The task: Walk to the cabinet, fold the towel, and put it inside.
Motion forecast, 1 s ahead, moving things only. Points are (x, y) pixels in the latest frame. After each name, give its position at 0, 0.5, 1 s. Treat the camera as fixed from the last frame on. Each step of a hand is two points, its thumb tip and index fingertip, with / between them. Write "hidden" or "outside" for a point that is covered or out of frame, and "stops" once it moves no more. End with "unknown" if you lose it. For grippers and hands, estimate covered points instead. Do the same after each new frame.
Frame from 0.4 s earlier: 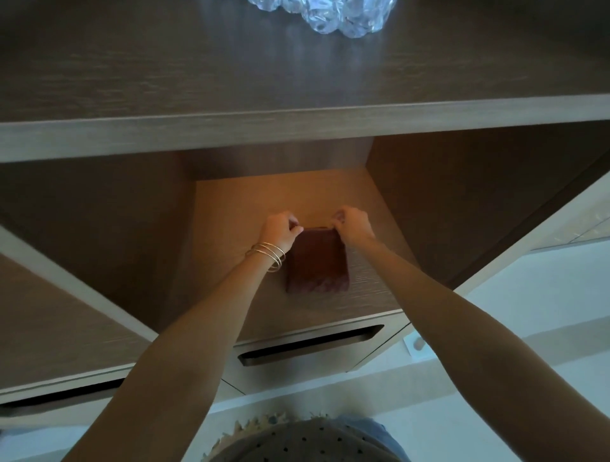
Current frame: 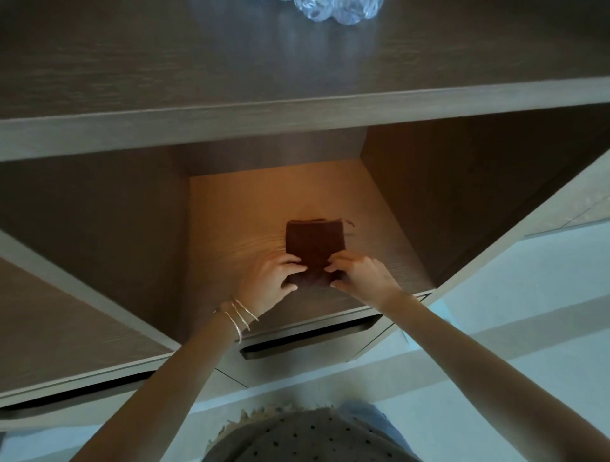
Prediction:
folded dark red-brown towel: (315, 248) (347, 201) (351, 170)
left hand: (296, 285)/(306, 263) (336, 226)/(343, 212) (344, 190)/(347, 180)
right hand: (332, 283)/(324, 269) (369, 222)/(364, 216) (371, 178)/(366, 178)

